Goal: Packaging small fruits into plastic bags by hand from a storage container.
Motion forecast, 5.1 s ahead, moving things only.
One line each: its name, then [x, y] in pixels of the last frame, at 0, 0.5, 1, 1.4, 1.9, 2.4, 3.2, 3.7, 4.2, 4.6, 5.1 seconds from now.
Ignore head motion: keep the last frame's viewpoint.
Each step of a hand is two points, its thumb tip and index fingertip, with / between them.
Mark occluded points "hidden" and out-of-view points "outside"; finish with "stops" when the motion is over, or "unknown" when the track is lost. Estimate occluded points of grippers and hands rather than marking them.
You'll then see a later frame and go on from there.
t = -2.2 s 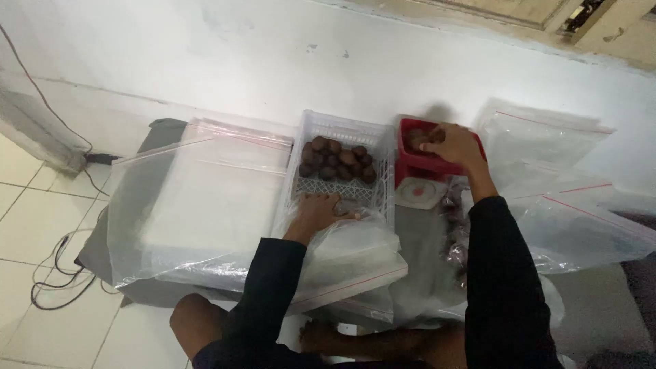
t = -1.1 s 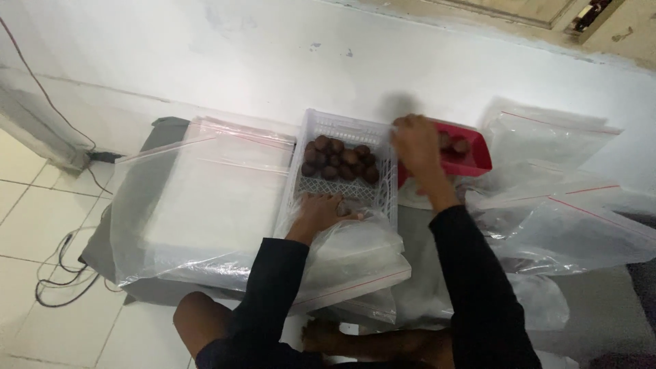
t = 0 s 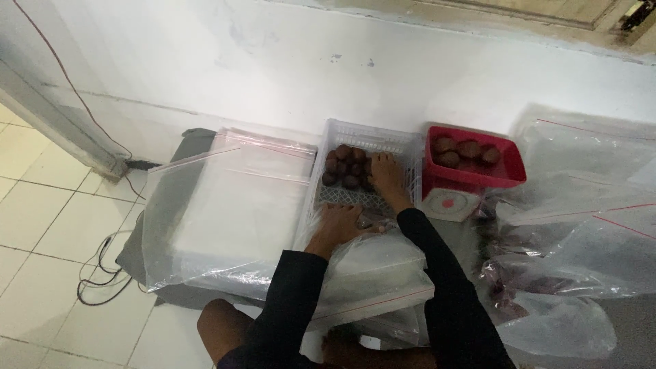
small brown fruit: hidden [393, 148] [481, 141] [482, 165] [475, 165] stops
small brown fruit: hidden hidden hidden hidden hidden hidden [381, 164] [384, 163] [378, 144] [471, 145] [502, 173]
right hand: [367, 174]/[375, 157] [380, 171]/[380, 152] [461, 152]/[487, 135] [478, 161]/[490, 164] [478, 157]/[486, 164] [465, 130]/[467, 125] [372, 177]/[375, 167] [369, 158]/[384, 157] [383, 154]/[369, 139] [466, 149]/[477, 133] [504, 173]/[510, 171]

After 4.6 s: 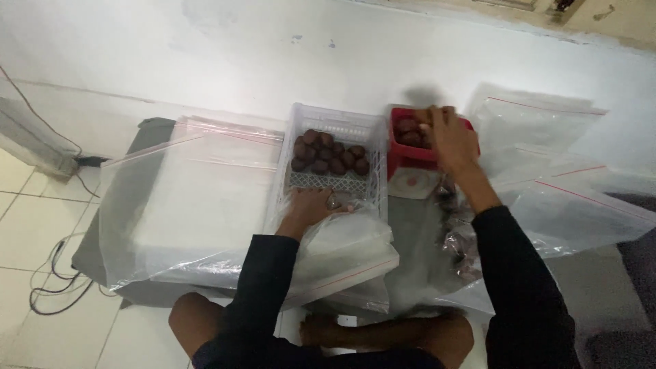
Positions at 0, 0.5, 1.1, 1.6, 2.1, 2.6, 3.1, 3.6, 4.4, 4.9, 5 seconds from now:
empty clear zip bag: [171, 210] [171, 210] [171, 210] [171, 210] [171, 210] [171, 210] [171, 210] [171, 210] [171, 210] [183, 210] [189, 203]
small brown fruit: [423, 117] [454, 146] stops
left hand: [349, 207]/[332, 190] [348, 208]/[330, 192] [348, 208]/[332, 192] [351, 208]/[331, 196] [350, 208]/[333, 195] [347, 207]/[333, 194] [342, 195]/[334, 184] [321, 212]/[320, 198] [227, 211]/[209, 198] [214, 216]/[203, 200] [204, 201]/[203, 197]
right hand: [421, 124]/[431, 109] [458, 148]/[463, 147] [453, 148]/[453, 139] [454, 148]/[454, 140] [449, 150]/[456, 143] [457, 139]/[463, 130] [350, 195]/[353, 173] [360, 235]/[352, 214] [336, 198]/[339, 193] [339, 198]/[341, 193] [341, 196]/[342, 192]

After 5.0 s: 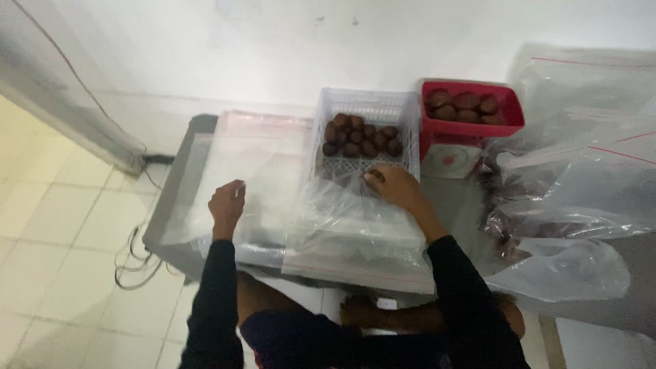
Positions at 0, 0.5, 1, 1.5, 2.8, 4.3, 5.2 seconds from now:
empty clear zip bag: [231, 190] [388, 153] [423, 151] [533, 149] [336, 199] [328, 218] [347, 240]
clear zip bag holding fruit: [357, 228] [361, 260] stops
left hand: [243, 188]/[243, 185] [314, 160]/[310, 144] [307, 123]/[308, 113] [371, 185]/[350, 77] [296, 222]/[300, 213] [293, 202]/[305, 198] [295, 220]/[296, 231]
right hand: [367, 175]/[369, 173] [390, 174]/[436, 126] [451, 167]/[451, 164] [433, 166]/[434, 160] [405, 216]/[408, 211] [420, 182]/[415, 190] [436, 218]/[435, 223]

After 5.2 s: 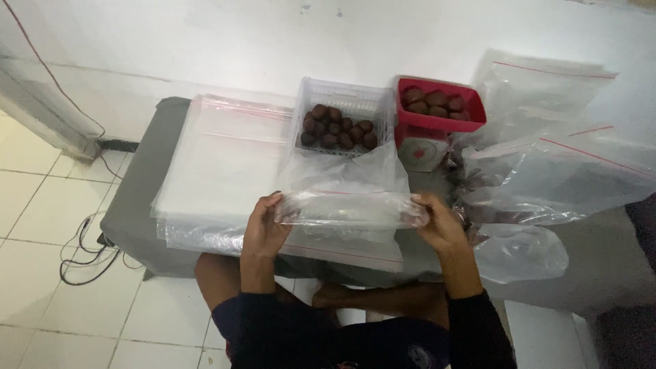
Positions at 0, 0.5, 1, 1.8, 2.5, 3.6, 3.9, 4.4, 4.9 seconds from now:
empty clear zip bag: [346, 190] [351, 190] [354, 183] [356, 159] [354, 183] [353, 183] [351, 181] [354, 163] [355, 167]
left hand: [277, 196]/[278, 206] [296, 205]/[294, 200] [294, 201]/[281, 185] [301, 180]/[300, 176] [304, 182]/[312, 186] [295, 191]/[290, 215] [302, 196]/[296, 191] [305, 207]/[287, 168] [290, 195]/[279, 169]
right hand: [412, 198]/[411, 204] [410, 223]/[410, 211] [412, 198]/[418, 194] [414, 185]/[415, 172] [411, 196]/[408, 189] [425, 208]/[414, 219] [394, 211]/[393, 204] [396, 214]/[411, 179] [406, 201]/[418, 171]

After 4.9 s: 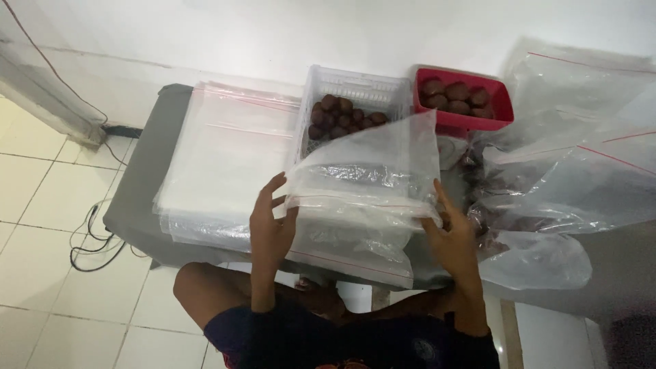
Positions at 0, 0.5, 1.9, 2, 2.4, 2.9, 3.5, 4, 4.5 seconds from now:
empty clear zip bag: [367, 174] [364, 181] [362, 197] stops
left hand: [296, 204]/[284, 176] [307, 201]/[298, 184] [307, 196]/[318, 193] stops
right hand: [421, 212]/[436, 179] [427, 208]/[432, 190] [425, 209]/[413, 200] [426, 210]/[415, 202] [426, 210]/[415, 201] [427, 213]/[417, 204] stops

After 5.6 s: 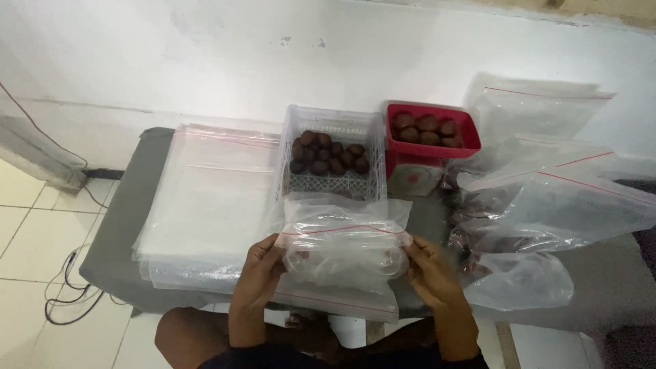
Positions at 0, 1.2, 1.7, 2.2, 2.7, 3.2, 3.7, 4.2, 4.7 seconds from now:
empty clear zip bag: [345, 237] [348, 243] [344, 238] [335, 235] [359, 212] [349, 203] [341, 214] stops
left hand: [284, 243]/[297, 238] [283, 247]/[281, 263] [279, 253]/[277, 260] [282, 251]/[284, 254] [291, 259]/[287, 224] [297, 264]/[277, 213] [286, 239]/[265, 212] [283, 239]/[273, 221] [288, 239]/[273, 222]
right hand: [406, 242]/[392, 233] [413, 250]/[399, 254] [416, 239]/[409, 258] [390, 252]/[390, 239] [408, 261]/[424, 213] [405, 253]/[415, 209] [403, 236]/[412, 224] [406, 236]/[410, 223] [411, 233]/[415, 219]

